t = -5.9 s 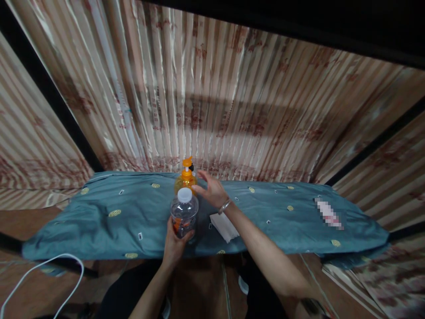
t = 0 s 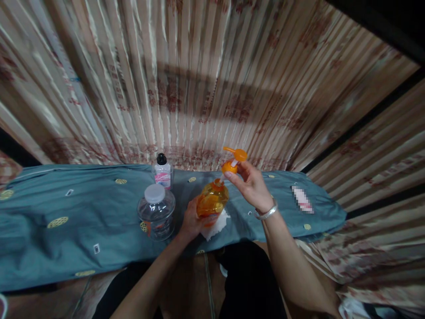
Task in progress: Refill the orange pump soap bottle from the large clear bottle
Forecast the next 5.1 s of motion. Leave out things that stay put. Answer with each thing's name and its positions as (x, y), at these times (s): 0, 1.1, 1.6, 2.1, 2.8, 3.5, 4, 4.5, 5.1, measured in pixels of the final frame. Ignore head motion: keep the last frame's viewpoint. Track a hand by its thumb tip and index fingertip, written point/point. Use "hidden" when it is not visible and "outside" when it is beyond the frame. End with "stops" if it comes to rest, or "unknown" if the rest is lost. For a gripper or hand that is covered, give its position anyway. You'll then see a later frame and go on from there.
orange soap bottle: (211, 202) (213, 200) (213, 199) (214, 198) (211, 202) (199, 223) stops
orange pump head with tube: (234, 161) (329, 101) (230, 184) (233, 189) (232, 195) stops
left hand: (213, 210)/(203, 197) (214, 213)/(204, 198) (213, 216)/(200, 199) (215, 216)/(202, 196) (211, 221)/(193, 196) unknown
right hand: (222, 172)/(224, 166) (302, 111)/(310, 112) (234, 187)/(225, 182) (240, 194)/(230, 186) (240, 225)/(237, 211) (136, 193)/(158, 186) (143, 192)/(157, 188) (136, 194)/(161, 188) (147, 198)/(160, 191)

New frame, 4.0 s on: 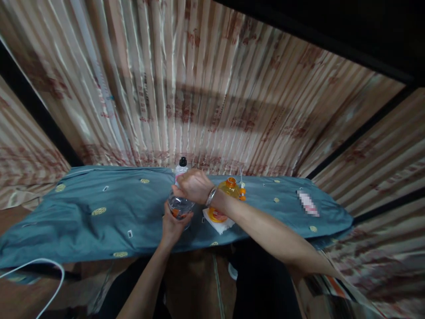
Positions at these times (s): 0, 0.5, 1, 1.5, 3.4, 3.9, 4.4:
right hand: (172, 187)/(181, 185) (168, 187)/(184, 185) (177, 191)/(184, 187) (180, 195)/(190, 187) (179, 194)/(181, 182) unknown

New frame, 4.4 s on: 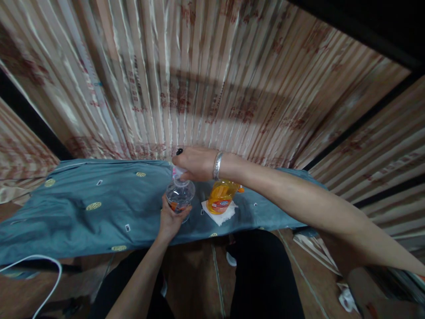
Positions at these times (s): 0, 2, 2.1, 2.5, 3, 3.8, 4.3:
large clear plastic bottle: (179, 195) (178, 195) (178, 195) (186, 189) (178, 194) (177, 198) (177, 199)
orange soap bottle: (222, 196) (222, 196) (222, 196) (222, 196) (222, 196) (223, 193) (224, 185)

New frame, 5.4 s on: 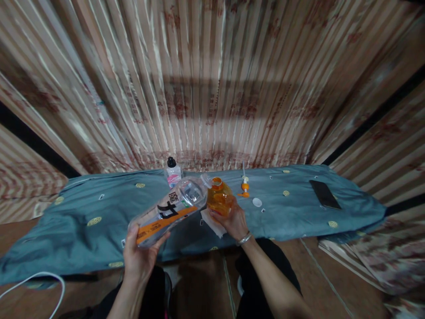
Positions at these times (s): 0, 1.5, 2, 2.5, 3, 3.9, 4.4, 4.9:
large clear plastic bottle: (169, 213) (165, 211) (162, 211) (160, 211) (161, 209) stops
left hand: (143, 222)/(145, 217) (141, 220)/(140, 215) (139, 220)/(141, 213) (138, 219)/(141, 213) (140, 218)/(139, 208) stops

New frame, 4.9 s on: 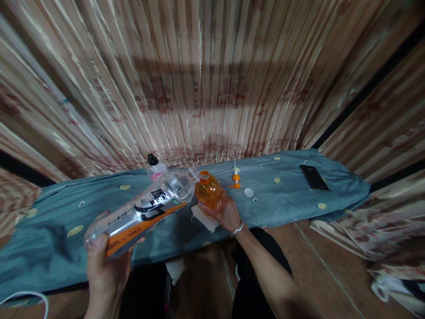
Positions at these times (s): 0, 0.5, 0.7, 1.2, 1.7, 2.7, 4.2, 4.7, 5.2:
large clear plastic bottle: (141, 213) (141, 213) (142, 212) (142, 214) (143, 213) (143, 213) (161, 209) (156, 213) (161, 213)
left hand: (114, 229)/(113, 217) (114, 229)/(114, 221) (116, 228)/(114, 216) (116, 229)/(117, 225) (116, 230)/(111, 214) (116, 231)/(111, 213) (136, 221)/(137, 218) (125, 227)/(131, 223) (127, 230)/(130, 226)

